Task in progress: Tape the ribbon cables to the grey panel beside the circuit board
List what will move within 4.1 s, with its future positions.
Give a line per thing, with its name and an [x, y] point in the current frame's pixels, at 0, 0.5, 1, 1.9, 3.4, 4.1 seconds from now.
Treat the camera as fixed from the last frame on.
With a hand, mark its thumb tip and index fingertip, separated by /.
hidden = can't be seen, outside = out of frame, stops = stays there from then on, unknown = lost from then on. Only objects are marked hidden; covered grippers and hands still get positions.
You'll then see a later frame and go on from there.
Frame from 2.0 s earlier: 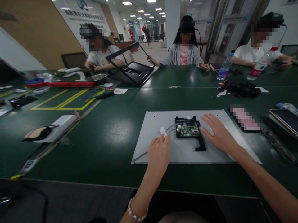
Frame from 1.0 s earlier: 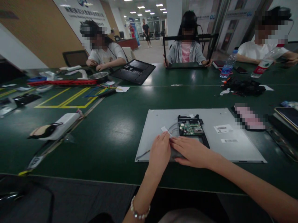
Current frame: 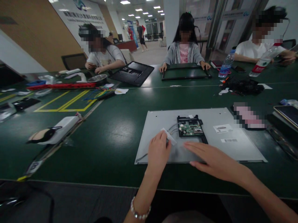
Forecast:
grey metal panel: [196, 135] [196, 135] [194, 135] [172, 132] [129, 127] [122, 125]
long white tape strip: [169, 136] [170, 135] [93, 124] stops
left hand: [168, 141]/[168, 137] [167, 139]/[169, 136] [210, 163]/[212, 151] [220, 172]/[213, 151] [206, 165]/[197, 143] [165, 144]/[157, 126]
right hand: [194, 162]/[185, 146] [250, 142]/[249, 134] [248, 145]/[247, 135] [225, 161]/[213, 149] [170, 150]/[158, 145] [156, 148]/[152, 137]

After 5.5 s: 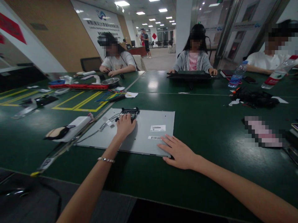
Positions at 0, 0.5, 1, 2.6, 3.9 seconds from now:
left hand: [134, 120]/[130, 114] [116, 126]/[113, 121] [113, 108]/[111, 112] [114, 112]/[113, 109] [133, 111]/[135, 105]

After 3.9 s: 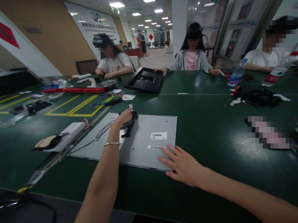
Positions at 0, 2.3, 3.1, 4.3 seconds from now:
grey metal panel: [131, 139] hidden [189, 148] [207, 150]
circuit board in black bracket: [130, 121] [143, 127] stops
right hand: [165, 177]/[158, 159] [196, 116]/[197, 109] [226, 131]/[228, 120] [231, 137]/[230, 127]

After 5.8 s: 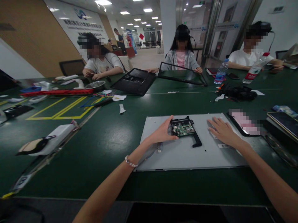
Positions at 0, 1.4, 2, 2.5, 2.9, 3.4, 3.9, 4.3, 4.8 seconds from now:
circuit board in black bracket: [183, 128] [188, 135] stops
long white tape strip: [122, 109] [122, 109] [122, 109] [121, 108] [123, 113] [124, 113] [123, 114] [119, 120] [120, 121]
left hand: [177, 139]/[173, 115] [179, 147]/[178, 120] [172, 138]/[172, 116] [130, 113]/[129, 112] [134, 120]/[132, 121] [128, 120]/[130, 119] [126, 123]/[126, 123] [127, 124]/[125, 127] [128, 120]/[129, 122]

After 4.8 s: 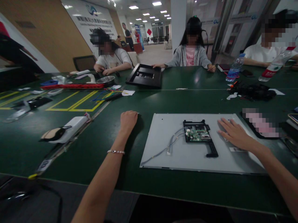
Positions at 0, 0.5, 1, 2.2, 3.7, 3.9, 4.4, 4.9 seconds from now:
long white tape strip: [131, 114] [132, 116] [132, 116] [132, 116] [133, 115] [137, 107] [176, 136] [176, 139]
left hand: [138, 114]/[138, 116] [184, 116]/[186, 118] [197, 121]/[197, 122] [198, 121]/[201, 121] [129, 111]/[131, 110] [135, 100]/[136, 99] [172, 126]/[176, 123] [171, 132]/[173, 126]
right hand: [221, 133]/[219, 122] [221, 132]/[220, 121] [221, 130]/[220, 121] [208, 144]/[201, 129] [209, 138]/[202, 127] [210, 139]/[202, 127] [208, 143]/[200, 130] [200, 149]/[190, 135]

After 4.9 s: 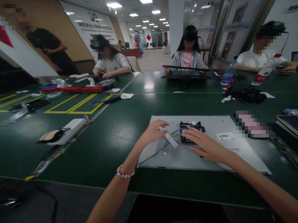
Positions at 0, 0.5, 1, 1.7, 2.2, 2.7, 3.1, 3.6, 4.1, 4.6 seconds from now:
grey metal panel: [197, 141] [197, 141] [197, 141] [197, 141] [197, 141] [180, 141] [176, 141] [164, 139] [146, 136] [135, 133]
left hand: [166, 132]/[169, 127] [168, 140]/[170, 138] [169, 140]/[170, 137] [157, 126]/[158, 123] [156, 127]/[156, 121] [154, 125]/[151, 118] [155, 125]/[151, 118] [158, 125]/[154, 118] [159, 128]/[156, 119] [159, 128]/[156, 120]
right hand: [193, 148]/[184, 135] [178, 158]/[171, 150] [181, 166]/[173, 156] [244, 149]/[243, 139] [241, 151]/[238, 140] [223, 166]/[219, 146] [221, 174]/[211, 151] [206, 171]/[197, 148] [179, 162]/[172, 145] [158, 159]/[156, 142]

